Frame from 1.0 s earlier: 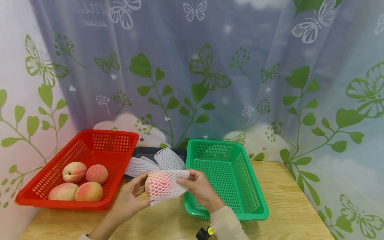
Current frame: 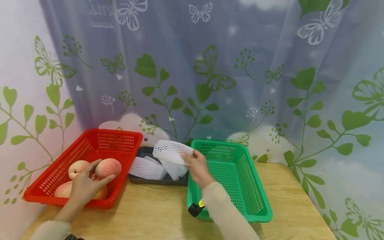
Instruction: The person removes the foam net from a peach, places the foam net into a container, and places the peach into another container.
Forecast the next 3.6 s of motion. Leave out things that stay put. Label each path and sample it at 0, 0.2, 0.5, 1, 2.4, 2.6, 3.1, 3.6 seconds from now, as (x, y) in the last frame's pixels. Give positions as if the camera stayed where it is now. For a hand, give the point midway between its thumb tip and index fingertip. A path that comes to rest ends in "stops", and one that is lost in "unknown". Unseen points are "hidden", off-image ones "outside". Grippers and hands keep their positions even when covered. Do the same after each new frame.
pink peach: (108, 169) (108, 171) (109, 173) (111, 176) (111, 177) (111, 177) (112, 180) (112, 181)
white foam net: (173, 152) (169, 151) (165, 152) (162, 158) (157, 164) stops
left hand: (113, 165) (114, 167) (115, 170) (118, 173) (118, 173) (116, 173) (115, 175) (117, 172)
right hand: (183, 150) (179, 149) (175, 151) (171, 156) (166, 166) (166, 165) (167, 163) (169, 155)

